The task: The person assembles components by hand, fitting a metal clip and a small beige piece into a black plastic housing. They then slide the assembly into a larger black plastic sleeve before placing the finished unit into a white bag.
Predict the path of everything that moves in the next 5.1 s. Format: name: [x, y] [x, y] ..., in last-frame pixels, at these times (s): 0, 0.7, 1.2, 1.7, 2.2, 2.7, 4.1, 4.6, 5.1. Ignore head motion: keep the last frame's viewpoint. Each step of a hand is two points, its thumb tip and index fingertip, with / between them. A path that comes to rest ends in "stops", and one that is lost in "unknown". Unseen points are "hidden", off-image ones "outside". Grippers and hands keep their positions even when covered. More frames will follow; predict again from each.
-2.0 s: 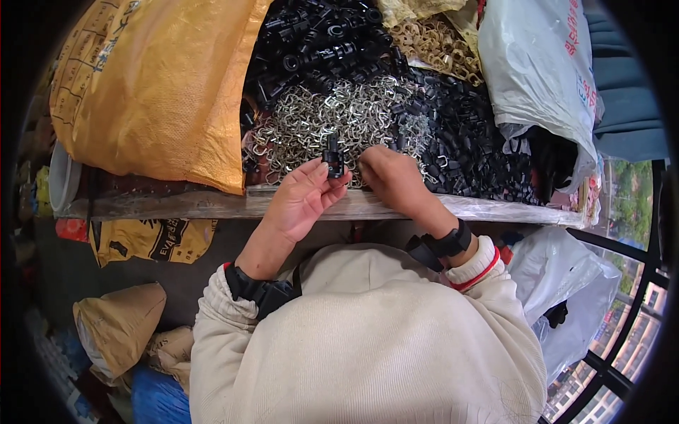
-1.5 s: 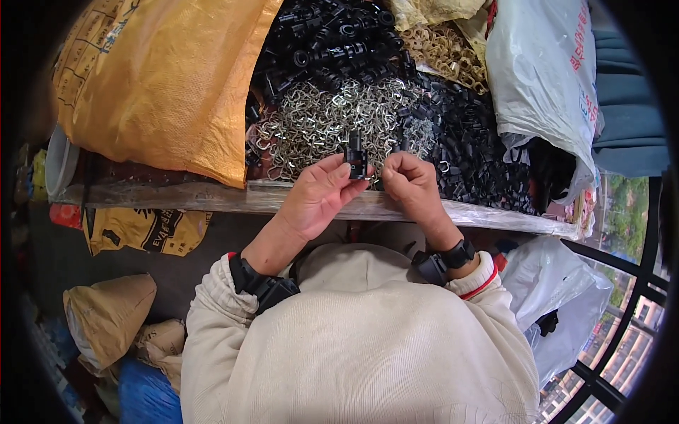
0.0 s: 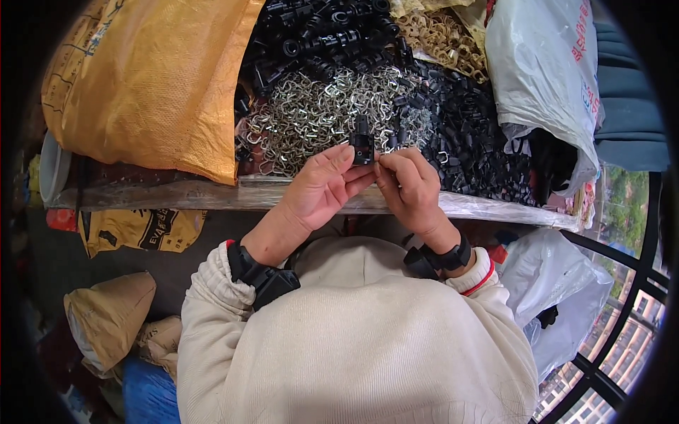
black plastic housing: [362, 143] [376, 165] [380, 173] [362, 169] [344, 161] [349, 162] [373, 157] [373, 156] [384, 168]
metal clip: [377, 156] [378, 178] hidden hidden hidden hidden hidden hidden hidden
small beige piece: hidden hidden hidden hidden hidden hidden [398, 170] [387, 170] [384, 176]
left hand: [343, 153]/[361, 148] [357, 169]/[371, 165] [363, 178]/[373, 175] [353, 178]/[362, 172] [336, 163]/[343, 162] [340, 164]/[348, 165] [363, 165]/[370, 159] [362, 165]/[372, 160] [368, 174]/[379, 173]
right hand: [381, 169]/[385, 162] [391, 175]/[396, 170] [395, 186]/[398, 179] [410, 157]/[412, 144] [451, 65]/[451, 63] [465, 71]/[469, 69] [404, 161]/[396, 154] [395, 171]/[396, 165] [396, 171]/[398, 169]

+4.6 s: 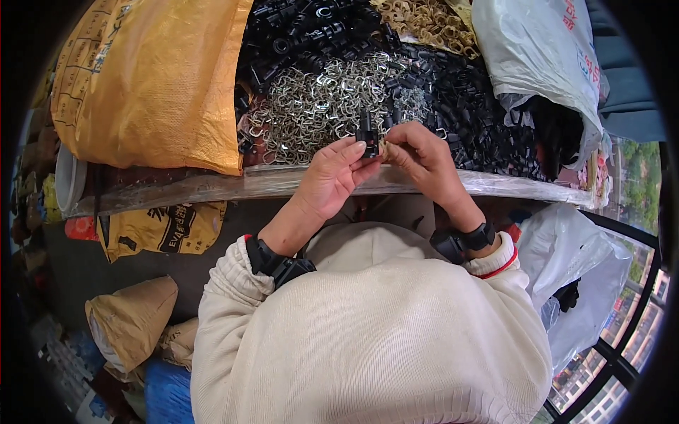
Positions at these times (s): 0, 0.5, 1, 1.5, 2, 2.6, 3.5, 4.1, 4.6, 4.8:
black plastic housing: [367, 136] [379, 146] [374, 157] [348, 122] [366, 126] [391, 165] [382, 151] [399, 150] [392, 151] [390, 159]
small beige piece: [384, 149] [380, 154] [365, 144] [350, 134] [367, 137] [371, 147] [377, 158] [398, 151] [393, 154] [389, 158]
large black plastic sleeve: hidden hidden hidden hidden hidden hidden hidden [438, 144] [432, 152] [433, 163]
left hand: [357, 145]/[367, 140] [365, 153]/[376, 152] [365, 154]/[377, 155] [345, 137]/[350, 126] [362, 140]/[365, 127] [375, 151]/[386, 158] [374, 152]/[379, 147] [398, 150]/[399, 138] [398, 164]/[397, 144] [395, 165]/[395, 150]
right hand: [392, 150]/[393, 144] [390, 147]/[393, 146] [378, 145]/[383, 141] [386, 158]/[380, 148] [384, 137]/[380, 131] [396, 173]/[402, 153] [537, 141]/[545, 140] [453, 145]/[448, 117] [434, 151]/[435, 132] [435, 178]/[431, 146]

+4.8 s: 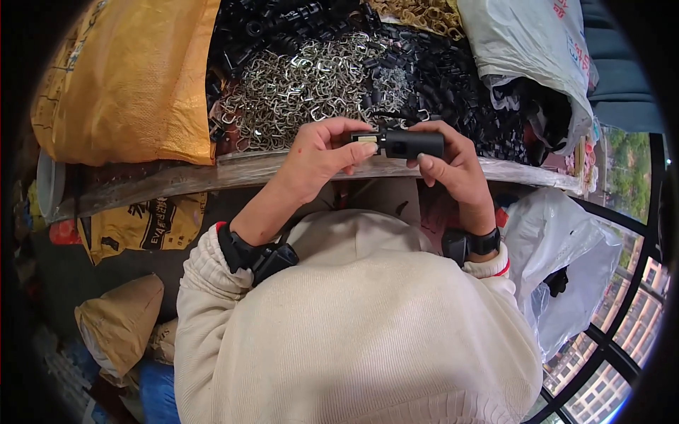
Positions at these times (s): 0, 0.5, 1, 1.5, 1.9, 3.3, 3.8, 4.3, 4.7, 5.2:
large black plastic sleeve: [415, 145] [402, 153] [398, 173] [408, 184] [425, 171] hidden hidden hidden hidden hidden
black plastic housing: hidden hidden hidden hidden hidden hidden [278, 7] [243, 12] [248, 52] [354, 228]
left hand: [373, 148]/[373, 133] [376, 148]/[375, 144] [381, 149]/[378, 127] [404, 161]/[405, 138] [415, 164]/[413, 137] [289, 22]/[281, 1] [276, 17]/[270, 6] [250, 22]/[246, 7] [235, 57]/[247, 44] [359, 242]/[355, 221]
right hand: [417, 160]/[412, 128] [408, 156]/[395, 144] [386, 204]/[389, 118] [392, 222]/[394, 133] [408, 194]/[422, 130] [599, 250]/[608, 252] [408, 108]/[411, 107] [393, 106]/[398, 105] [381, 116]/[381, 111] [400, 111]/[403, 111]

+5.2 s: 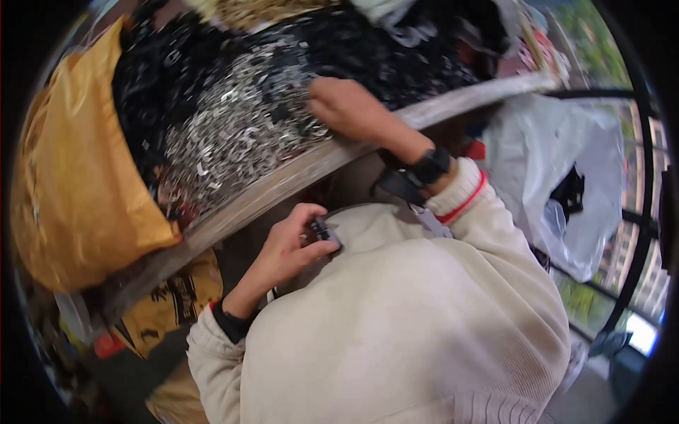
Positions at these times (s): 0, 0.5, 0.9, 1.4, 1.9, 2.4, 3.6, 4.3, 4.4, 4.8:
black plastic housing: [323, 233] [325, 217] [265, 184] [279, 132] [272, 136] [264, 132] [293, 153] [279, 149] [276, 149] [271, 153]
left hand: [333, 245]/[322, 226] [329, 238]/[334, 197] [264, 195]/[267, 167] [300, 129]/[296, 120] [294, 130]/[293, 129] [285, 127]/[290, 123] [288, 152]/[303, 142] [268, 154]/[282, 146] [265, 156]/[278, 149] [259, 159]/[273, 153]
right hand: [314, 102]/[317, 100] [322, 107]/[322, 102] [296, 116]/[295, 110] [307, 115]/[301, 109] [301, 126]/[302, 130] [306, 126]/[309, 128] [307, 154]/[306, 146] [290, 149]/[287, 141] [284, 154]/[279, 144] [298, 174]/[281, 159]

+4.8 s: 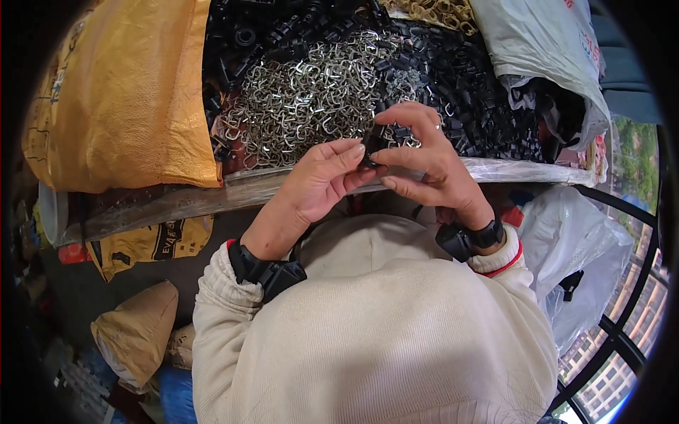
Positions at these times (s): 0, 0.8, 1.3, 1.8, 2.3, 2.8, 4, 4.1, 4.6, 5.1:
black plastic housing: [371, 146] [331, 144] [298, 126] [312, 130] [321, 120] [334, 131] [361, 151] [364, 150] [354, 148] [356, 119]
metal clip: hidden hidden hidden hidden [351, 122] [352, 138] [369, 161] [370, 163] hidden hidden
left hand: [355, 146]/[369, 146] [318, 155]/[336, 148] [284, 140]/[309, 129] [298, 137]/[312, 123] [308, 133]/[320, 122] [319, 143]/[335, 131] [344, 162]/[354, 148] [351, 161]/[362, 146] [345, 160]/[356, 148] [348, 132]/[358, 117]
right hand: [390, 181]/[383, 159] [355, 116]/[361, 116] [339, 133]/[341, 133] [341, 137]/[350, 135] [357, 118]/[357, 125] [360, 137]/[362, 142] [373, 166]/[382, 163] [373, 169]/[384, 166] [427, 12]/[428, 8] [407, 82]/[402, 83]

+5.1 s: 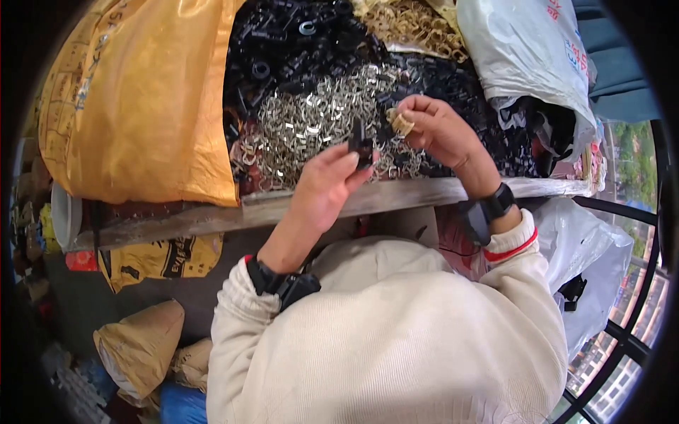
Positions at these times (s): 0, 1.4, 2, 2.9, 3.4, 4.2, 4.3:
black plastic housing: [361, 146] [377, 161] [357, 161] [391, 169] [395, 175] [401, 184] [402, 184]
small beige piece: [403, 126] [374, 165] [355, 166] [387, 168] [391, 174] [391, 183] [392, 183]
left hand: [354, 158]/[363, 145] [366, 165]/[375, 160] [345, 166]/[358, 161] [382, 172]/[389, 165] [384, 175]/[396, 175] [389, 182]/[395, 179] [390, 183]/[396, 179]
right hand: [405, 112]/[401, 113] [392, 161]/[395, 158] [426, 126]/[427, 119] [398, 172]/[401, 152] [436, 170]/[442, 155] [575, 161]/[580, 158] [583, 165]/[585, 158]

